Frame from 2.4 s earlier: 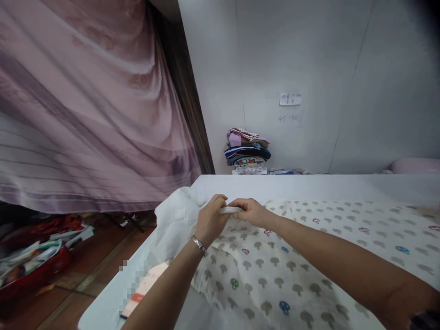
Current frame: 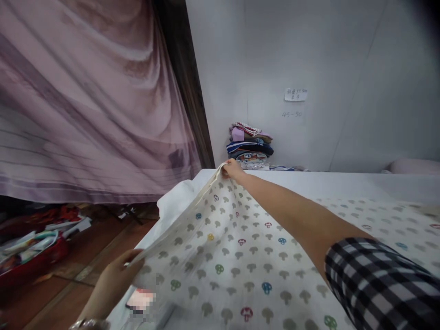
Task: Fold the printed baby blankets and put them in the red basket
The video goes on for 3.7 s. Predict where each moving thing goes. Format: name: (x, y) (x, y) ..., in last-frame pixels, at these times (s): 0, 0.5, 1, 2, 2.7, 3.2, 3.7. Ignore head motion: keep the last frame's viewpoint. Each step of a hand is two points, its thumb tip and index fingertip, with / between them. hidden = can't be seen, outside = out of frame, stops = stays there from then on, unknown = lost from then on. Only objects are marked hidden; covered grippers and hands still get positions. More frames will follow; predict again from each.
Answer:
white mushroom-print baby blanket: (289, 252) (284, 239) (281, 237) (297, 244) (297, 244) (297, 244) (295, 240)
left hand: (141, 251)/(140, 246) (140, 280)/(141, 287) (165, 253)/(169, 244) (232, 195)/(233, 196) (241, 192)/(241, 194) (240, 190)/(240, 191) (241, 188)/(240, 189)
right hand: (224, 165)/(224, 162) (205, 190)/(206, 182) unknown

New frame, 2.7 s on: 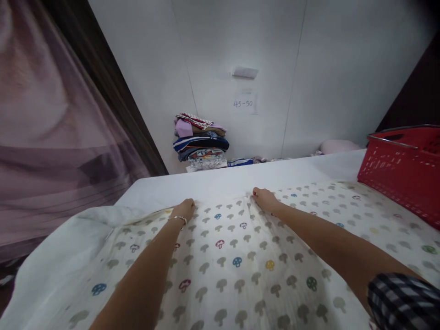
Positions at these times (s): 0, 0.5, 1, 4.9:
white mushroom-print baby blanket: (261, 252) (261, 252) (260, 246) (289, 272)
left hand: (193, 205)/(194, 207) (191, 203)/(192, 204) (193, 199)/(194, 200) outside
right hand: (255, 197)/(254, 197) (254, 199)/(252, 196) (255, 193)/(253, 187) unknown

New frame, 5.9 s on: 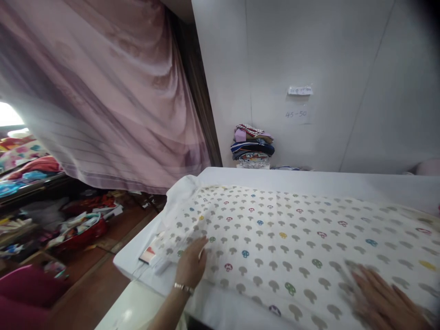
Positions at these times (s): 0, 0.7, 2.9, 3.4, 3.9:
white mushroom-print baby blanket: (289, 243) (283, 237) (287, 237) (288, 238) (288, 242)
left hand: (202, 251)/(208, 240) (191, 208)/(189, 206) (218, 188)/(218, 183) (221, 191)/(218, 187) (218, 194)/(216, 190)
right hand: (364, 309)/(351, 278) (276, 305)/(266, 272) unknown

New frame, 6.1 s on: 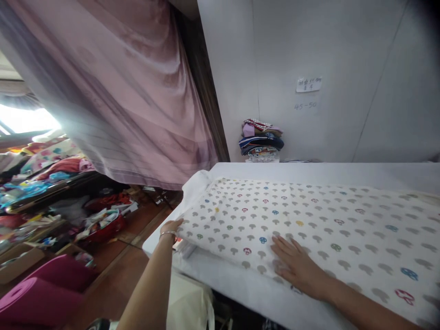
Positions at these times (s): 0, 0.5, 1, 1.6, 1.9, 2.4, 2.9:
white mushroom-print baby blanket: (306, 229) (298, 224) stops
right hand: (275, 269)/(269, 246) (222, 221)/(224, 210) (213, 224)/(216, 212) (216, 221)/(218, 210) (215, 223)/(215, 211) (215, 222)/(215, 212) (232, 207)/(234, 201)

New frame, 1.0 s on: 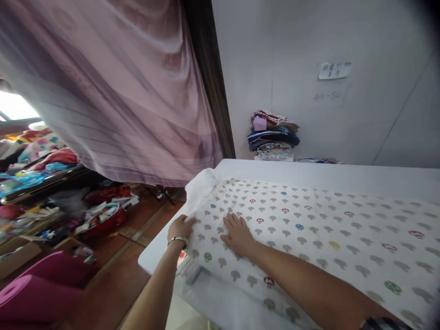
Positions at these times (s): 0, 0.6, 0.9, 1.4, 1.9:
left hand: (194, 219)/(191, 223) (207, 203)/(204, 203) (209, 200)/(206, 199) (209, 195)/(206, 197) (216, 190)/(212, 193)
right hand: (222, 237)/(225, 220) (225, 232)/(227, 217) (224, 234)/(224, 219) (224, 234)/(223, 220) (244, 215)/(245, 206)

